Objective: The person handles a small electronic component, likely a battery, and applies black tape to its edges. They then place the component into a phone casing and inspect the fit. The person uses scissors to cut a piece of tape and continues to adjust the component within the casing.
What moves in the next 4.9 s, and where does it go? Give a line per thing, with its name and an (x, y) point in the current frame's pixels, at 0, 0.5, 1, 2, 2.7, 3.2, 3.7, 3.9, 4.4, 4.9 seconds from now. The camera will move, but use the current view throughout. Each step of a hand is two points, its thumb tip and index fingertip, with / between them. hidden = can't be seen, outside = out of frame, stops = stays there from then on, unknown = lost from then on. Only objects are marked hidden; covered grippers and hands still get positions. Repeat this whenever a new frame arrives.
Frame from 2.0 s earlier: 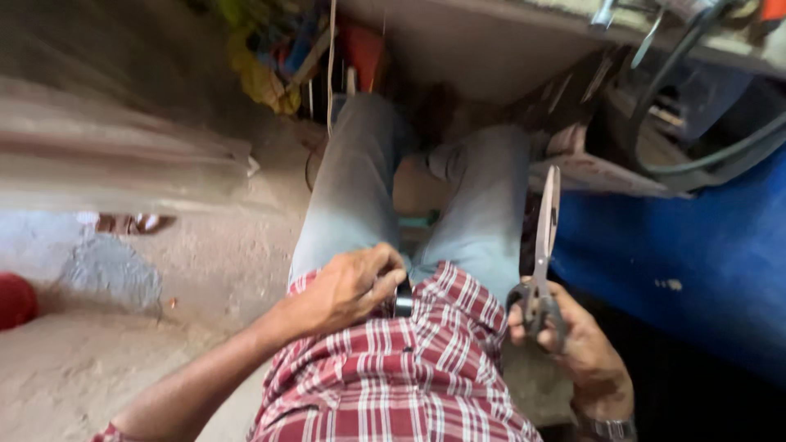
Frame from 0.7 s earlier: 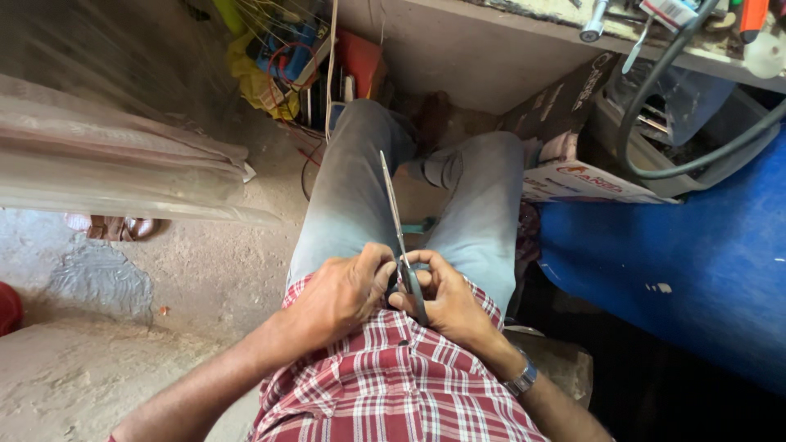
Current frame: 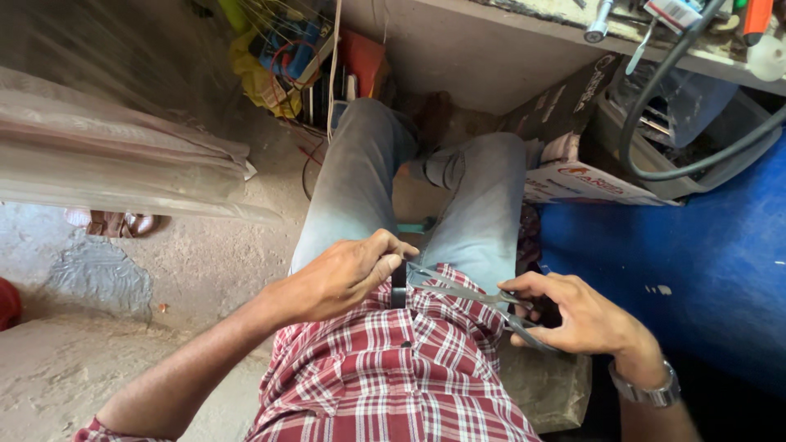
black-handled scissors: (486, 298) (525, 291) (426, 253) (474, 293) (716, 89) outside outside outside stops
roll of black tape: (399, 292) (395, 294) (394, 287) (400, 299) (379, 304) outside outside outside stops
left hand: (397, 257)/(403, 251) (392, 265)/(387, 255) (387, 260)/(384, 251) (399, 262)/(403, 255) (370, 301)/(368, 229) outside outside outside outside outside
right hand: (516, 345)/(499, 286) (507, 326)/(495, 268) (408, 308)/(413, 257) (490, 331)/(478, 279) (705, 99)/(732, 85) outside outside outside outside outside

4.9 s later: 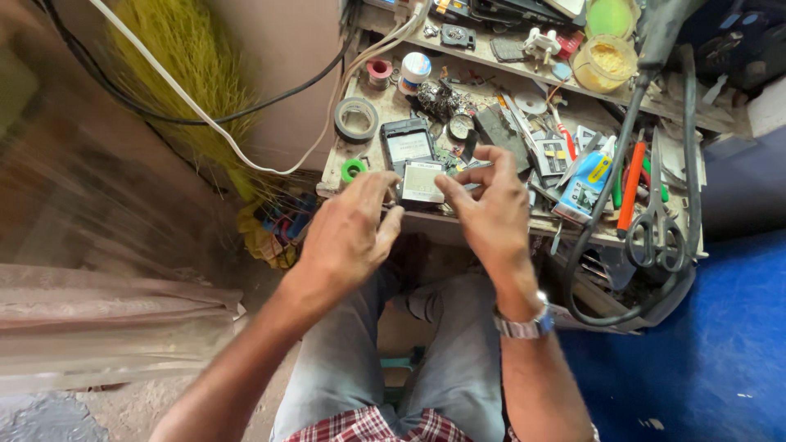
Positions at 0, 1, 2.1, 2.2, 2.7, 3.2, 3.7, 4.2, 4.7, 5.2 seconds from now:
small piece of black tape: (469, 147) (435, 272) (439, 310) (435, 301) (425, 312) (421, 305) (421, 302) (422, 303) (419, 306) (421, 331)
flat phone battery: (422, 183) (405, 312) (412, 328) (414, 325) (413, 316) (409, 316) (408, 317) (408, 318) (410, 323) (410, 348)
left hand: (398, 211)/(393, 175) (390, 320)/(386, 276) (402, 327)/(402, 311) (404, 323)/(404, 307) (404, 315)/(402, 299) (401, 315)/(400, 299) (401, 316)/(400, 300) (403, 317)/(401, 301) (398, 319)/(397, 304) (395, 349)/(397, 331)
right hand: (442, 178)/(479, 152) (420, 327)/(448, 277) (446, 326)/(449, 318) (443, 322)/(444, 308) (430, 323)/(434, 313) (421, 316)/(431, 309) (423, 313)/(432, 308) (421, 312)/(435, 307) (428, 327)/(439, 291) (430, 352)/(434, 334)

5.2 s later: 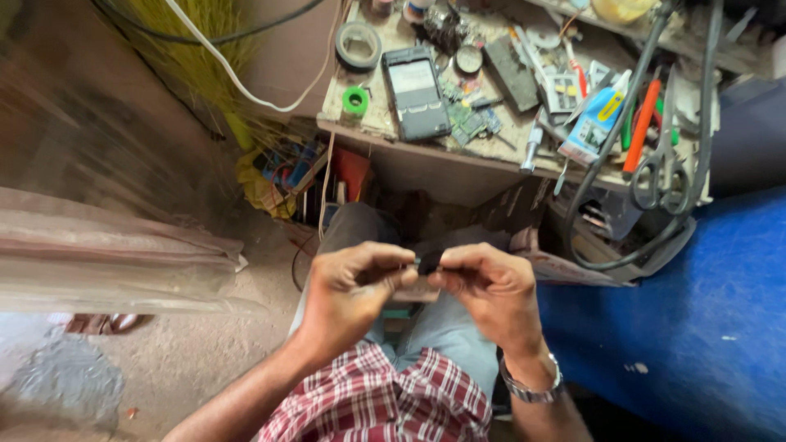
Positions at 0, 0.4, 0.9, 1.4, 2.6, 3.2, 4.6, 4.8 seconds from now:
small piece of black tape: (429, 262) (405, 352) (403, 378) (404, 379) (403, 394) (403, 397) (400, 386) (398, 383)
flat phone battery: (418, 277) (397, 371) (399, 397) (398, 394) (401, 398) (400, 398) (397, 386) (395, 384)
left hand: (402, 277)/(405, 260) (388, 366)/(388, 356) (395, 392)/(387, 385) (397, 396)/(390, 392) (397, 406)/(393, 389) (395, 408)/(394, 396) (395, 399)/(391, 394) (393, 396)/(385, 390)
right hand: (437, 284)/(441, 266) (414, 370)/(413, 359) (415, 399)/(419, 380) (410, 404)/(407, 382) (409, 407)/(403, 385) (411, 408)/(406, 391) (410, 400)/(405, 377) (411, 393)/(405, 374)

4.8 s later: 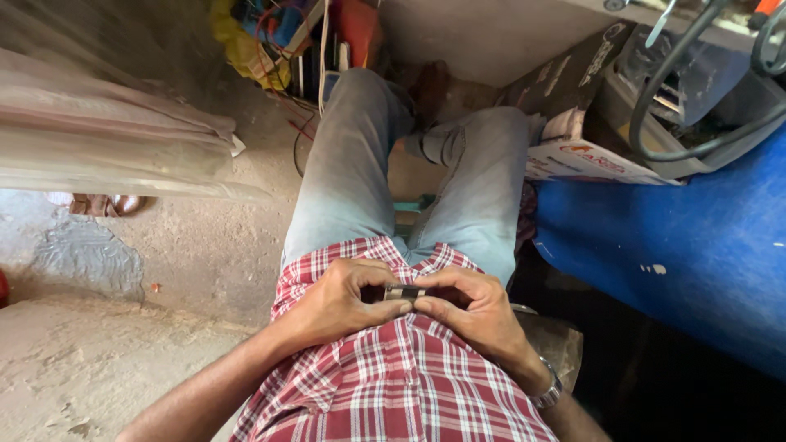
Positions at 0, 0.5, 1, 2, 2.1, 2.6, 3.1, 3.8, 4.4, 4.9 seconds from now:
small piece of black tape: (409, 292) (419, 242) (416, 227) (442, 189) (443, 192) (443, 184) (438, 182) (443, 190) (442, 190) (435, 188)
flat phone battery: (407, 293) (414, 247) (412, 228) (432, 212) (434, 213) (438, 189) (432, 189) (429, 191) (424, 193) (427, 186)
left hand: (404, 306)/(395, 299) (400, 255)/(403, 235) (400, 236)/(398, 210) (446, 262)/(448, 171) (448, 260)/(453, 169) (425, 201)/(429, 175) (423, 194)/(426, 184) (423, 191)/(428, 173) (422, 193)/(432, 178) (421, 196)/(428, 172)
right hand: (423, 303)/(417, 283) (427, 262)/(427, 233) (425, 246)/(426, 219) (448, 210)/(437, 181) (450, 209)/(440, 179) (451, 202)/(456, 165) (441, 197)/(440, 174) (437, 209)/(433, 193) (428, 208)/(428, 194) (436, 207)/(440, 186)

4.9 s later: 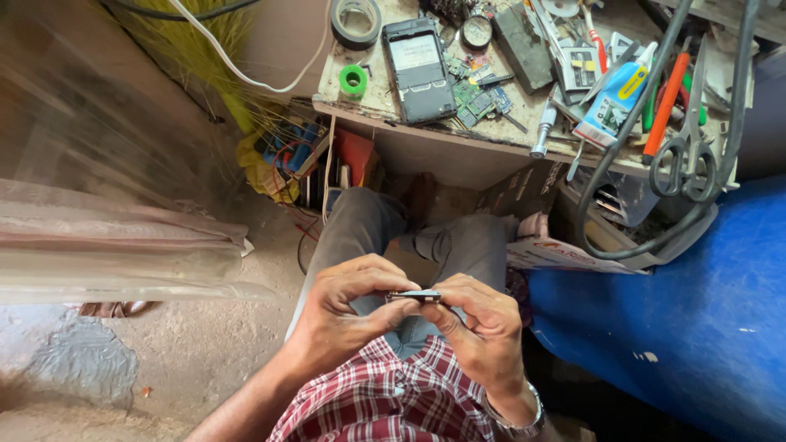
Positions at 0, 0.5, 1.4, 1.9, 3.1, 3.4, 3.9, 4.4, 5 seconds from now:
black-handled scissors: (689, 129) (689, 129) (689, 129) (689, 129) (715, 198) (571, 251) (486, 284) (458, 299) (440, 301)
small piece of black tape: (420, 298) (423, 299) (433, 265) (406, 231) (399, 201) (395, 203) (386, 208) (382, 208) hidden
flat phone battery: (414, 297) (420, 296) (419, 282) (377, 239) (366, 213) (360, 216) (354, 222) (351, 224) (364, 244)
left hand: (410, 306)/(414, 287) (417, 312)/(420, 290) (441, 303)/(434, 254) (404, 252)/(400, 232) (391, 223)/(395, 209) (384, 224)/(388, 208) (377, 228)/(382, 211) (375, 233)/(379, 219) (370, 252)/(377, 222)
right hand: (421, 313)/(424, 296) (429, 307)/(431, 291) (437, 290)/(417, 282) (655, 230)/(640, 220) (679, 267)/(675, 237) (563, 306)/(555, 259) (486, 330)/(486, 282) (455, 345)/(456, 290) (436, 346)/(443, 287)

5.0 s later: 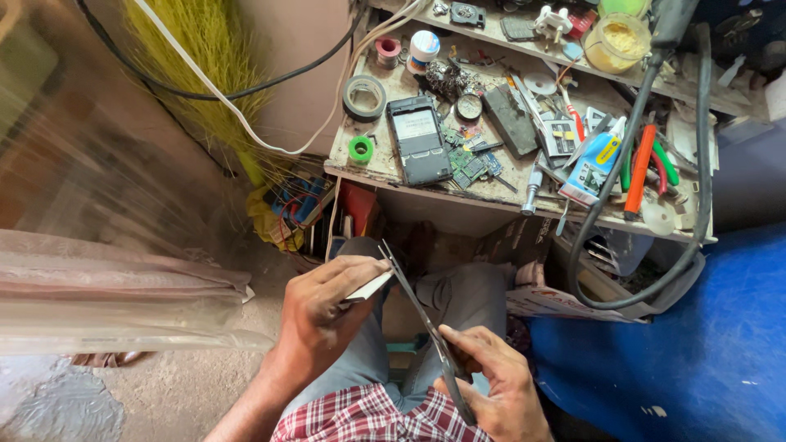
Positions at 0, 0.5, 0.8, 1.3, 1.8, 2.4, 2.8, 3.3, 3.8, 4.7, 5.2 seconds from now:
black-handled scissors: (438, 341) (429, 346) (428, 349) (423, 348) (474, 329) (647, 269) outside outside outside outside outside
small piece of black tape: hidden hidden hidden hidden hidden (379, 273) (338, 283) (383, 268) (410, 236) (434, 145) (449, 133)
flat phone battery: (368, 287) (370, 292) (385, 315) (381, 314) (363, 298) (349, 276) (317, 283) (368, 275) (399, 245) (443, 159) (456, 149)
open black phone casing: (418, 141) (418, 141) (418, 141) (418, 141) (418, 141) (418, 141) (418, 141) (418, 141) (418, 141) (418, 141) (444, 125)
left hand: (374, 295)/(381, 268) (372, 307)/(381, 267) (376, 325)/(393, 286) (377, 328)/(393, 288) (381, 307)/(387, 291) (360, 272)/(377, 269) (325, 269)/(334, 258) (362, 280)/(367, 268) (393, 250)/(396, 240) (420, 178)/(399, 149) (421, 166)/(402, 137)
right hand: (435, 386)/(441, 328) (423, 391)/(436, 336) (415, 393)/(429, 339) (408, 387)/(427, 343) (453, 366)/(474, 321) (635, 306)/(649, 293) outside outside (694, 124)/(739, 101) (467, 162)/(454, 164) (475, 155)/(464, 148)

